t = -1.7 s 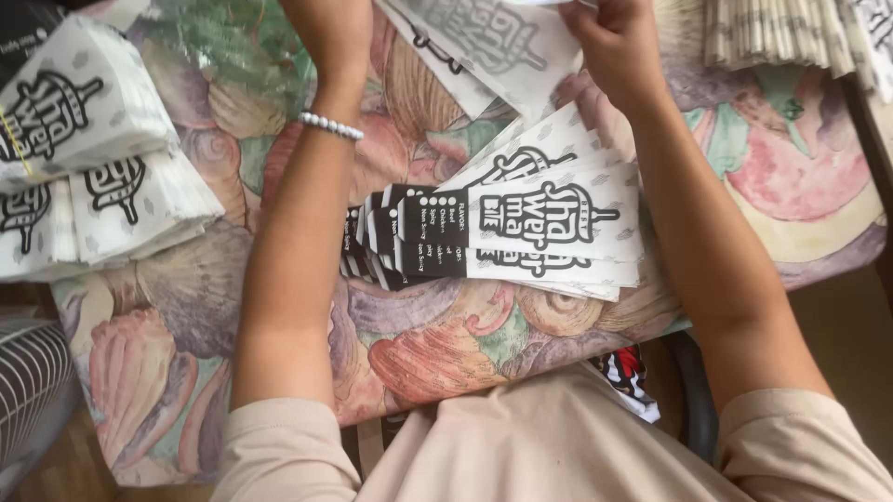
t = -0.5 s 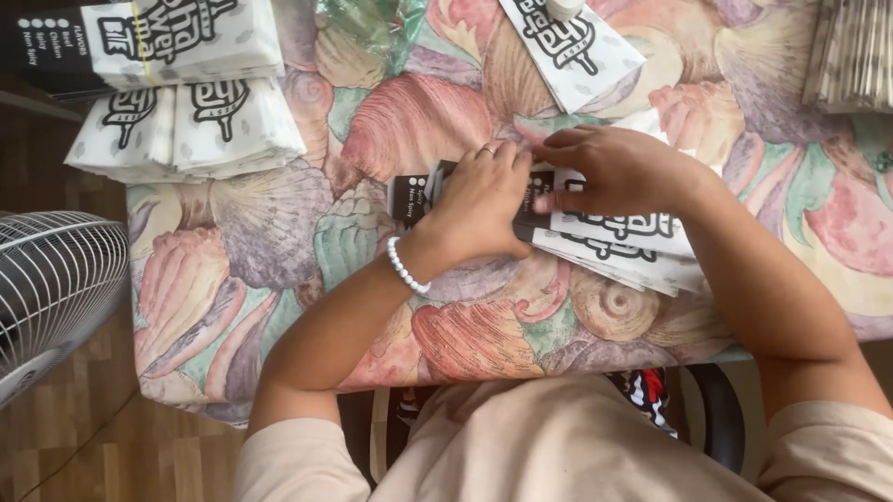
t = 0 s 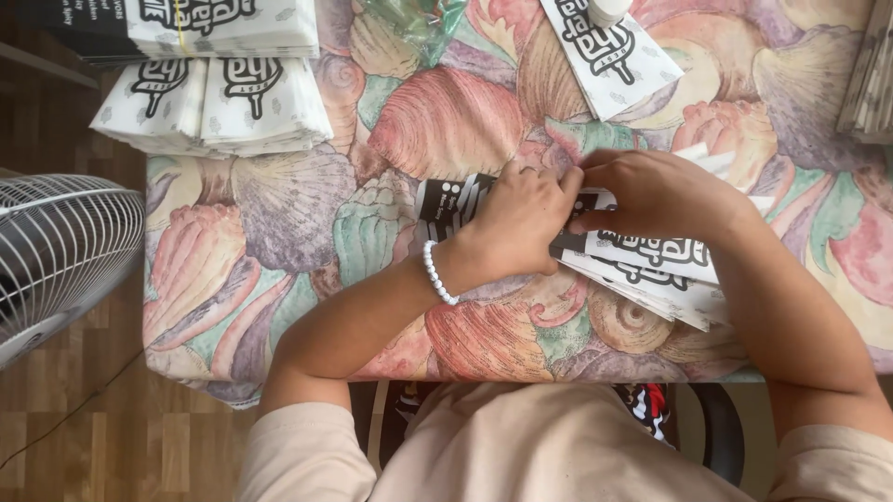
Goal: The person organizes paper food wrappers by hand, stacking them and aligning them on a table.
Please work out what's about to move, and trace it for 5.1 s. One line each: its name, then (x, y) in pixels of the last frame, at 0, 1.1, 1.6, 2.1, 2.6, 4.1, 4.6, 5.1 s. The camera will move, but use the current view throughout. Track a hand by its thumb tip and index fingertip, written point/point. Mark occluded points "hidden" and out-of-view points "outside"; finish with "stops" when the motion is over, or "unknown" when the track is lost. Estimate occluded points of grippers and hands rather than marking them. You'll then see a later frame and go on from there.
stack of black-and-white paper wrappers: (586, 230) (596, 71) (549, 113) (549, 155) (566, 220) (524, 161) (516, 164) (499, 136)
left hand: (549, 265)/(566, 184) (637, 119)/outside (561, 150)/(562, 18) (557, 234)/(554, 1) (579, 323)/(620, 103) (535, 185)/(438, 80) (535, 211)/(435, 95) (523, 184)/(428, 99)
right hand: (566, 234)/(571, 195) (601, 119)/(584, 54) (563, 108)/(564, 50) (508, 274)/(675, 73) (513, 270)/(542, 139) (571, 205)/(618, 63) (731, 135)/(629, 16) (532, 176)/(511, 143)

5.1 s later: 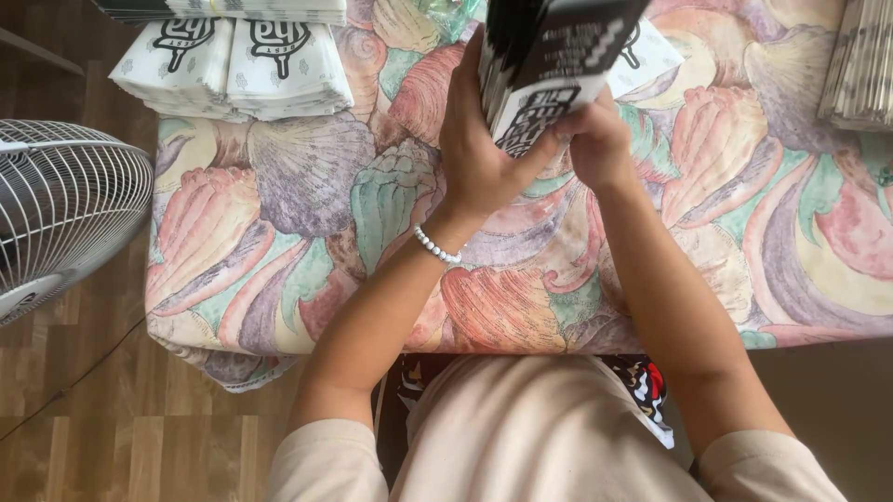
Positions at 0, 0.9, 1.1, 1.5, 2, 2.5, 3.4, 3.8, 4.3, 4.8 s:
stack of black-and-white paper wrappers: (544, 72) (543, 75) (548, 79) (550, 80) (549, 67) (540, 71) (505, 77) (572, 186) (563, 175) (557, 174)
left hand: (561, 125)/(477, 37) (538, 131)/(478, 42) (548, 126)/(477, 37) (550, 122)/(493, 47) (535, 113)/(481, 52) (540, 117)/(487, 56) (523, 114)/(497, 87) (543, 289)/(533, 241) (511, 206)/(509, 146) (480, 197)/(490, 154)
right hand: (561, 128)/(542, 96) (558, 124)/(555, 88) (560, 141)/(556, 93) (543, 150)/(603, 36) (494, 65)/(611, 0) unknown

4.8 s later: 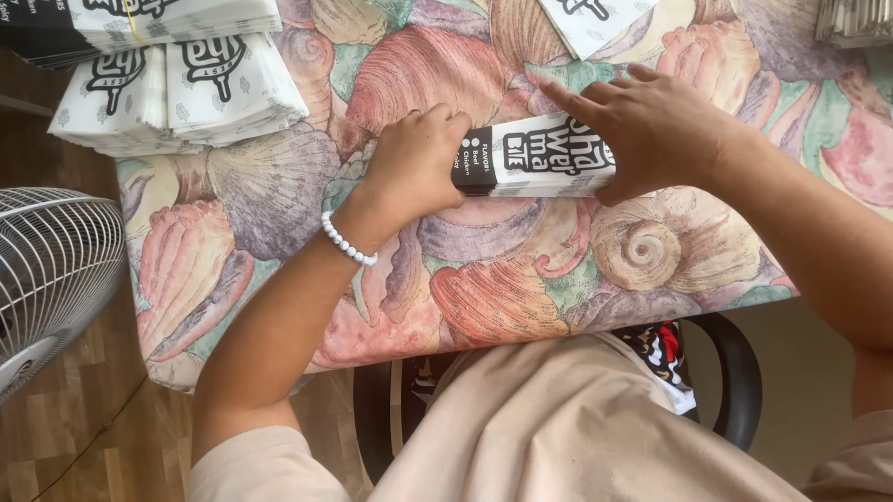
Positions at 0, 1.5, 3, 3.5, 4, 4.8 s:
stack of black-and-white paper wrappers: (533, 156) (566, 170) (491, 145) (494, 136) (481, 143) (484, 148)
left hand: (456, 192)/(458, 145) (465, 187)/(493, 120) (495, 179)/(485, 134) (501, 148)/(489, 109) (487, 162)/(474, 126) (488, 169)/(471, 133)
right hand: (594, 211)/(537, 82) (557, 141)/(555, 140) outside (612, 67)/(576, 76) (547, 125)/(536, 126) (553, 137)/(544, 95)

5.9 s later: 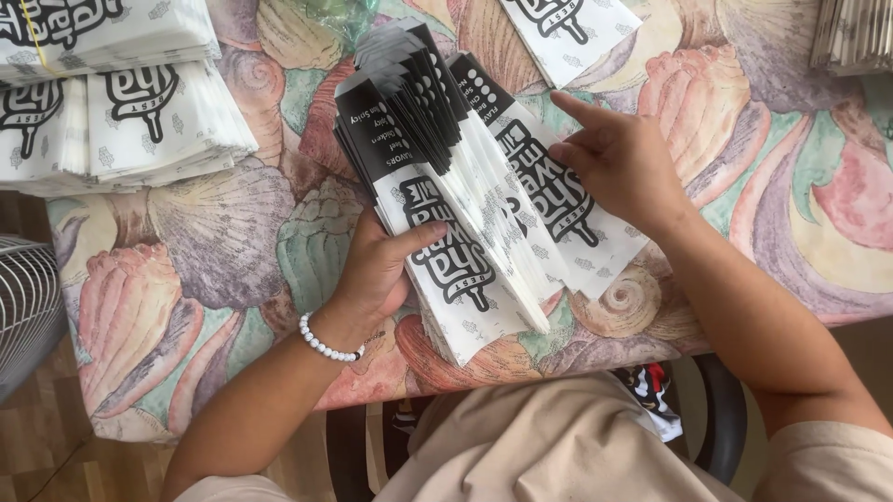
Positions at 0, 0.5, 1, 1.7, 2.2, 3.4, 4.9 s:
left hand: (447, 229)/(432, 200) (456, 233)/(439, 188) (457, 229)/(438, 181) (447, 234)/(429, 183) (453, 231)/(435, 187) (451, 238)/(438, 191) (455, 235)/(439, 194)
right hand: (551, 152)/(557, 95) (513, 200)/(515, 141) (545, 151)/(570, 84) (543, 155)/(544, 155) (520, 197)/(514, 146) (548, 166)/(545, 116) (545, 183)/(553, 131)

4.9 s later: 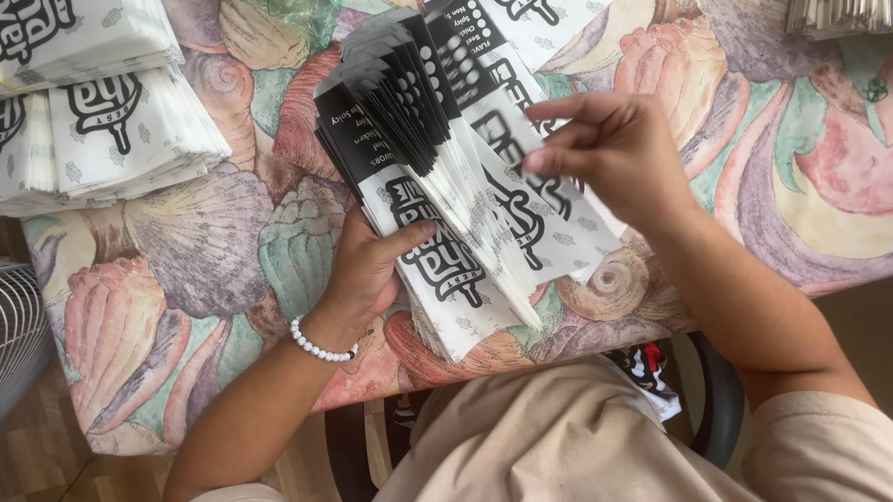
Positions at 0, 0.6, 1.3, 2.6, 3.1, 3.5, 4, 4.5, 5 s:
right hand: (521, 168)/(525, 114) (547, 139)/(544, 93) (514, 175)/(514, 115) (498, 192)/(497, 126) (493, 200)/(485, 140) (516, 156)/(536, 69) (505, 179)/(502, 117) (491, 194)/(486, 129) (490, 192)/(496, 111)

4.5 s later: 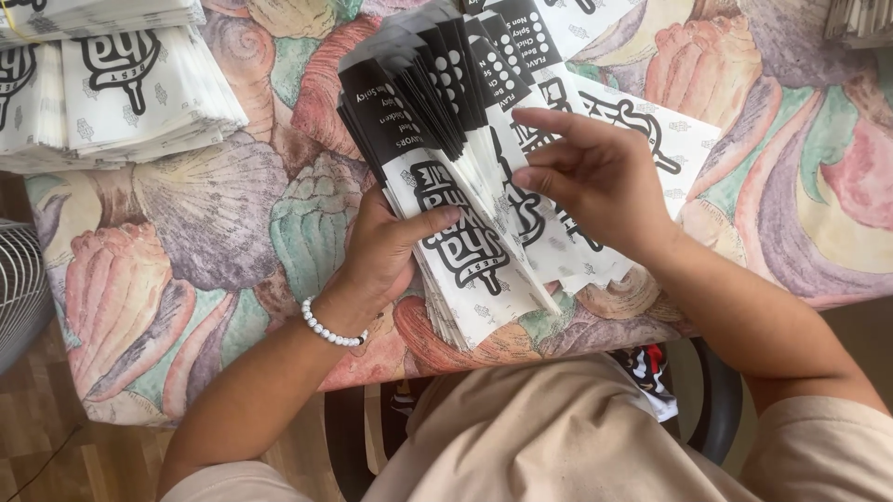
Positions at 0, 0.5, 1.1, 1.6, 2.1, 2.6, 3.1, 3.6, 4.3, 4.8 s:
right hand: (519, 182)/(521, 114) (518, 181)/(532, 97) (545, 135)/(573, 55) (533, 179)/(544, 97) (516, 189)/(532, 96) (541, 144)/(574, 60) (537, 148)/(559, 81) (535, 153)/(552, 86) (522, 171)/(523, 92) (532, 152)/(587, 43)

